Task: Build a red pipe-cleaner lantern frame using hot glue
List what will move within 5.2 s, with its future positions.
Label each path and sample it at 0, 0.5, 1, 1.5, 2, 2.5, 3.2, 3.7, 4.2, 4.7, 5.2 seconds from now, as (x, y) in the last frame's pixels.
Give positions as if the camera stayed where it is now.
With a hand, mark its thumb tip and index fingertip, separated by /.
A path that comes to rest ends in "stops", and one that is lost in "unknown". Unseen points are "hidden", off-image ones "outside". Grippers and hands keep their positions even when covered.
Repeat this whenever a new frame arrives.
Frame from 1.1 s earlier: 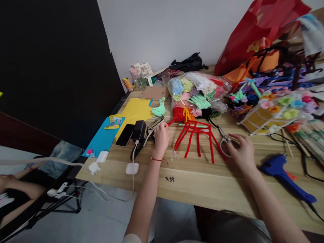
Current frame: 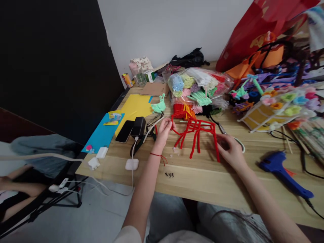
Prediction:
red pipe-cleaner hexagon ring: (180, 125) (180, 124) (171, 124) (170, 131) (176, 138) (192, 145) (170, 138) (174, 128) (173, 119) (191, 124) (199, 138)
red pipe-cleaner frame with prongs: (200, 134) (199, 135) (205, 130) (213, 125) (208, 129) (206, 133) (202, 129) (204, 132) stops
left hand: (173, 123)/(171, 123) (172, 122)/(174, 123) (163, 117)/(166, 124) (170, 121)/(173, 123) (175, 125)/(175, 133) (189, 133)/(191, 140) (172, 123)/(175, 124) (170, 121)/(170, 127) (165, 120)/(164, 125) (175, 123)/(175, 131) (188, 131)/(190, 136)

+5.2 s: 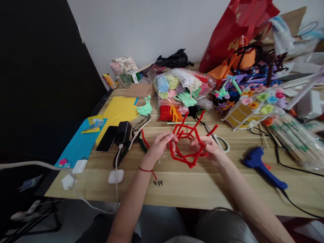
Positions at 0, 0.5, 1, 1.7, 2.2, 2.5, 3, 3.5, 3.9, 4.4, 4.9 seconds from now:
red pipe-cleaner hexagon ring: (185, 144) (184, 144) (183, 139) (206, 115) (186, 132) (182, 136) stops
red pipe-cleaner frame with prongs: (190, 140) (190, 140) (190, 140) (190, 140) (190, 140) (183, 142) (180, 141) stops
left hand: (174, 136)/(176, 142) (173, 136)/(176, 141) (172, 134)/(174, 140) (162, 130)/(164, 135) (176, 138)/(175, 138) (168, 131)/(172, 130) (170, 131)/(174, 131) (171, 132)/(172, 129) (169, 131)/(174, 131) (171, 132)/(169, 130) (171, 133)/(170, 135)
right hand: (204, 147)/(193, 145) (200, 141)/(198, 149) (199, 142)/(196, 147) (209, 129)/(206, 131) (200, 132)/(199, 136) (198, 131)/(198, 137) (191, 135)/(191, 142) (192, 137)/(192, 141) (192, 136)/(194, 144) (193, 135)/(196, 140) (194, 134)/(199, 132)

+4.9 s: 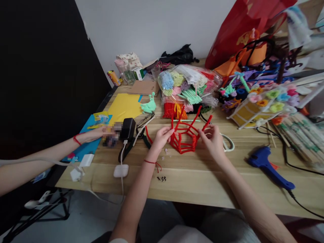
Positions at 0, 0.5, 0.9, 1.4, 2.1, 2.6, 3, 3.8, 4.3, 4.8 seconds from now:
right hand: (198, 131)/(204, 129) (197, 131)/(198, 135) (195, 132)/(196, 133) (195, 133)/(195, 136) (194, 134)/(194, 136) (196, 133)/(196, 132) (197, 133)/(196, 133) (196, 133)/(198, 134) (194, 134)/(195, 135) (193, 135)/(192, 136)

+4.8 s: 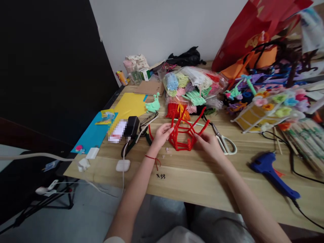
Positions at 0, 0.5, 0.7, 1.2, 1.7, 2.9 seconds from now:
red pipe-cleaner hexagon ring: (183, 132) (184, 131) (184, 132) (186, 132) (187, 135) (191, 134)
red pipe-cleaner frame with prongs: (184, 136) (185, 135) (185, 135) (187, 135) (188, 136) (191, 137)
left hand: (174, 128)/(173, 125) (175, 131)/(173, 127) (175, 131)/(175, 128) (176, 132)/(174, 130) (178, 134)/(178, 130) (181, 135)/(181, 128)
right hand: (195, 135)/(194, 137) (196, 133)/(196, 130) (197, 132)/(196, 132) (199, 131)/(201, 133) (199, 132)/(203, 133) (201, 130)/(202, 126)

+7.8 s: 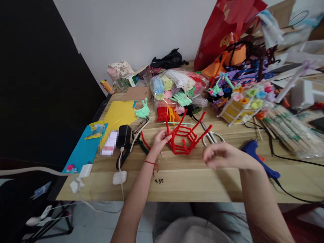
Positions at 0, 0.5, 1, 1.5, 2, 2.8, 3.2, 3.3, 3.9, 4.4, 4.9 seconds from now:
red pipe-cleaner hexagon ring: (183, 137) (182, 138) (184, 141) (188, 142) (189, 144) (188, 143) (187, 142) (187, 142) (183, 138) (174, 118) (172, 118)
red pipe-cleaner frame with prongs: (184, 140) (183, 140) (184, 143) (189, 142) stops
blue hot glue gun: (257, 156) (257, 156) (252, 152) (247, 137) (221, 141) (213, 140) (208, 137) (207, 136) (213, 138) (251, 100) (230, 99)
left hand: (172, 137)/(171, 132) (169, 136)/(169, 132) (172, 140)/(173, 136) (174, 140)/(176, 136) (178, 145)/(182, 140) (177, 143)/(181, 138) (177, 141)/(180, 137) (177, 141)/(180, 138) (171, 134)/(172, 137) (168, 109)/(169, 111) (166, 115)/(166, 115)
right hand: (205, 154)/(206, 153) (218, 147)/(223, 141) (241, 154)/(253, 145) (245, 142)/(255, 133) (221, 141)/(216, 136) (219, 142)/(212, 130) (216, 141)/(210, 128) (216, 141)/(209, 127) (220, 140)/(214, 129) (277, 94)/(234, 86) (252, 95)/(213, 92)

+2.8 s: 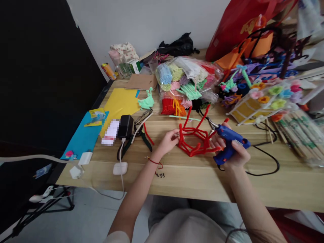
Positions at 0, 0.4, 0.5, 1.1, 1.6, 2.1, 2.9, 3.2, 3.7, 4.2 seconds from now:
red pipe-cleaner hexagon ring: (194, 140) (193, 138) (194, 138) (191, 134) (192, 112) (189, 112) (190, 112) (190, 115) (173, 144) (218, 117)
blue hot glue gun: (230, 141) (223, 136) (222, 136) (230, 139) outside (310, 92) (280, 96) outside (256, 154) hidden
left hand: (182, 138)/(186, 134) (183, 137)/(186, 133) (183, 137)/(186, 133) (178, 129)/(178, 132) (186, 100)/(185, 103) (182, 108)/(181, 107) (185, 106)/(183, 108) (181, 107)/(179, 108) (149, 139)/(149, 138) (210, 118)/(206, 119)
right hand: (232, 143)/(224, 129) (229, 142)/(222, 126) (229, 141)/(221, 125) (234, 141)/(227, 128) outside/(282, 76) outside/(247, 84) (284, 94)/(234, 92) (269, 116)/(280, 77) (255, 163)/(250, 144) (247, 116)/(221, 129)

